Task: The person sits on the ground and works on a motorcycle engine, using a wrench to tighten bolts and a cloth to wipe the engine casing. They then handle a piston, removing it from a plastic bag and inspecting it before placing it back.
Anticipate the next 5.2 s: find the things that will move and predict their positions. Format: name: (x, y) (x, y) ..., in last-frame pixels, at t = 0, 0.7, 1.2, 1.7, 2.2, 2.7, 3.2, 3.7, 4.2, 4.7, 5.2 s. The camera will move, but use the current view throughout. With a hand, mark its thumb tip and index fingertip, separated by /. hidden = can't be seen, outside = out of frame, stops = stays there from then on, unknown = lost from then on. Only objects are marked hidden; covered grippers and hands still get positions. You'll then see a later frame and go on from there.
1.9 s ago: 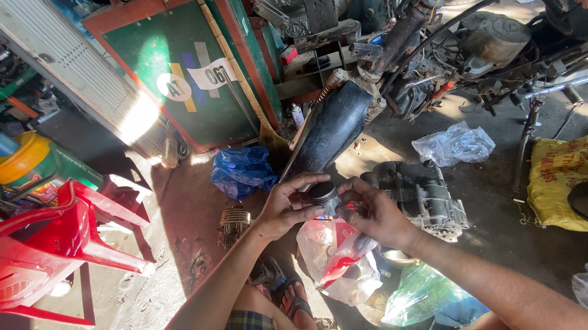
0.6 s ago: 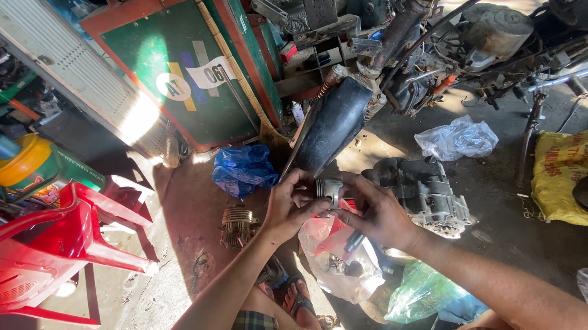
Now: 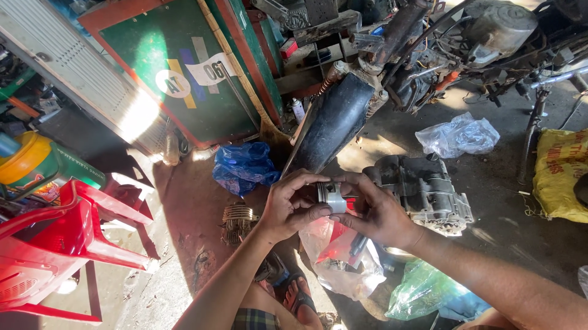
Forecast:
small red and clear plastic bag: (341, 238) (344, 241) (344, 241) (346, 243) (342, 243) (341, 244) (340, 244) (343, 245) (346, 239) (347, 242) (352, 246)
left hand: (328, 210)/(327, 180) (329, 219)/(317, 182) (329, 217)/(315, 181) (331, 217)/(316, 182) (331, 213)/(313, 181) (331, 210)/(314, 181) (333, 210)/(315, 182) (334, 211)/(314, 183) (336, 211)/(321, 176) (329, 207)/(327, 196) (331, 211)/(326, 204)
right hand: (339, 220)/(341, 178) (344, 215)/(336, 174) (344, 212)/(335, 173) (346, 212)/(336, 173) (345, 210)/(342, 189) (349, 206)/(347, 192) (350, 204)/(348, 195) (351, 205)/(345, 190) (351, 200)/(347, 192) (345, 209)/(344, 201) (347, 211)/(346, 204)

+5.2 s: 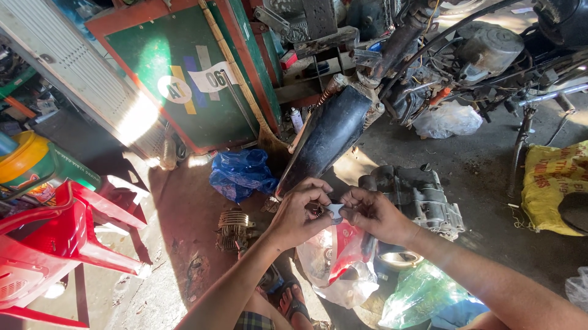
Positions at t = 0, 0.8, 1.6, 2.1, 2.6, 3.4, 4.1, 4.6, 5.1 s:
left hand: (331, 216)/(325, 209) (331, 217)/(324, 209) (326, 216)/(326, 210) (322, 217)/(329, 207) (325, 220)/(332, 211) (327, 218)/(332, 209) (321, 216)/(325, 206) (325, 215)/(327, 206) (317, 207)/(318, 200)
right hand: (345, 216)/(344, 210) (344, 218)/(343, 211) (350, 217)/(343, 209) (355, 217)/(346, 206) (355, 216)/(345, 202) (353, 212)/(344, 201) (350, 215)/(345, 206) (347, 217)/(343, 208) (353, 203)/(341, 189)

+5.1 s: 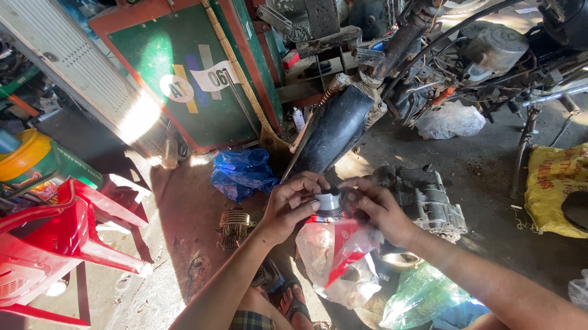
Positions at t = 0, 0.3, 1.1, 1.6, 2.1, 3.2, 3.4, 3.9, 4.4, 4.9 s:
silver metal piston: (328, 203) (330, 202) (335, 204) (340, 205) stops
small red and clear plastic bag: (352, 249) (354, 265) (352, 262) (356, 261) stops
left hand: (318, 206)/(318, 200) (315, 208)/(317, 198) (328, 206)/(323, 198) (329, 210)/(327, 202) (331, 210)/(326, 204) (333, 210)/(325, 203) (333, 210)/(326, 203) (336, 211)/(329, 200) stops
right hand: (354, 202)/(342, 189) (351, 209)/(338, 200) (347, 210)/(337, 203) (356, 201)/(348, 216) (354, 201)/(345, 213) (355, 202)/(352, 221) (355, 201)/(349, 218) (354, 199)/(344, 210) (356, 198)/(342, 211) (358, 198)/(347, 216)

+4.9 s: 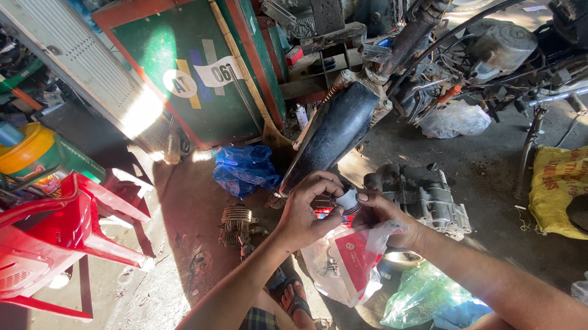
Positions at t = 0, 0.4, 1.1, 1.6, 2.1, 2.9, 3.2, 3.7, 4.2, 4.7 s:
silver metal piston: (347, 201) (369, 174) (376, 176) (376, 174) (376, 176) (374, 177) (375, 177) stops
small red and clear plastic bag: (361, 258) (370, 223) (352, 207) (342, 202) (343, 202) (340, 202) (341, 203) (344, 204) stops
left hand: (338, 210)/(337, 196) (317, 193)/(318, 185) (363, 219)/(364, 217) (364, 216)/(366, 216) (359, 214)/(367, 214) (359, 207)/(377, 206) (353, 206)/(373, 202) (356, 212)/(369, 209) (360, 215)/(367, 212) (359, 217)/(362, 221)
right hand: (362, 196)/(351, 214) (385, 171)/(359, 180) (388, 175)/(375, 178) (387, 174)/(376, 178) (389, 176)/(376, 179) (385, 178)/(374, 181) (386, 178)/(374, 181) (388, 178)/(377, 182) (389, 178)/(377, 182) (392, 180)/(382, 181)

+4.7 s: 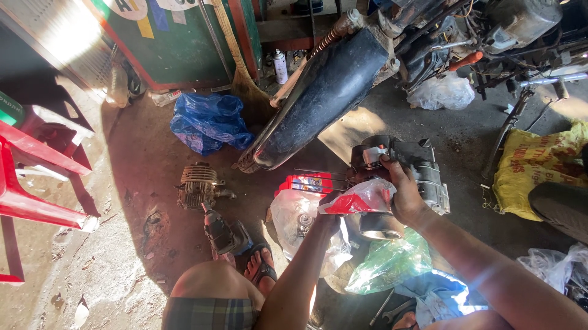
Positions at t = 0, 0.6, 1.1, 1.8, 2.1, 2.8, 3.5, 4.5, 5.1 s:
silver metal piston: (375, 158) (339, 253) hidden hidden hidden hidden hidden hidden hidden
small red and clear plastic bag: (360, 199) (358, 292) (310, 241) (301, 274) (334, 292) stops
engine timing chain: hidden (346, 204) (343, 203) (334, 201) (326, 203) (333, 192) (329, 195) stops
left hand: (341, 192)/(343, 197) (340, 206)/(337, 203) (327, 205)/(324, 203) (315, 199)/(311, 198) (303, 197)/(305, 203) (307, 191)/(303, 185) (302, 197)/(300, 187) stops
right hand: (391, 160)/(378, 160) (342, 263)/(340, 256) (320, 219)/(314, 228) (310, 265)/(307, 266) (328, 258)/(328, 260) (398, 220)/(404, 222) (369, 221)/(408, 221) (368, 217)/(407, 214) (361, 222)/(406, 215)

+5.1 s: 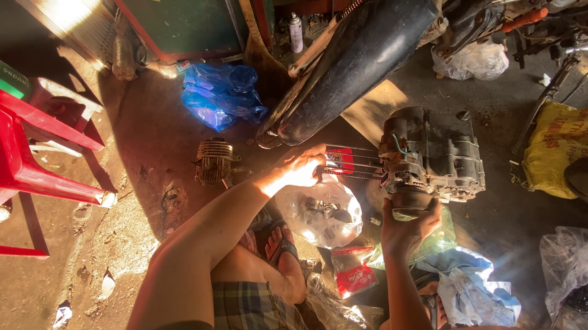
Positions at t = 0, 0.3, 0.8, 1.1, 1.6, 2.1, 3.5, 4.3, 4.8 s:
engine timing chain: (353, 174) (353, 173) (352, 175) (353, 177) (370, 171) stops
left hand: (318, 175)/(322, 162) (318, 175)/(321, 165) (316, 175)/(321, 166) (314, 176)/(321, 165) (357, 169)/(362, 156) (361, 166)/(361, 164) (356, 168)/(358, 167) (355, 170)/(356, 169) (355, 173)/(358, 168)
right hand: (386, 202)/(439, 196) (405, 201)/(442, 203) (394, 200)/(440, 201) stops

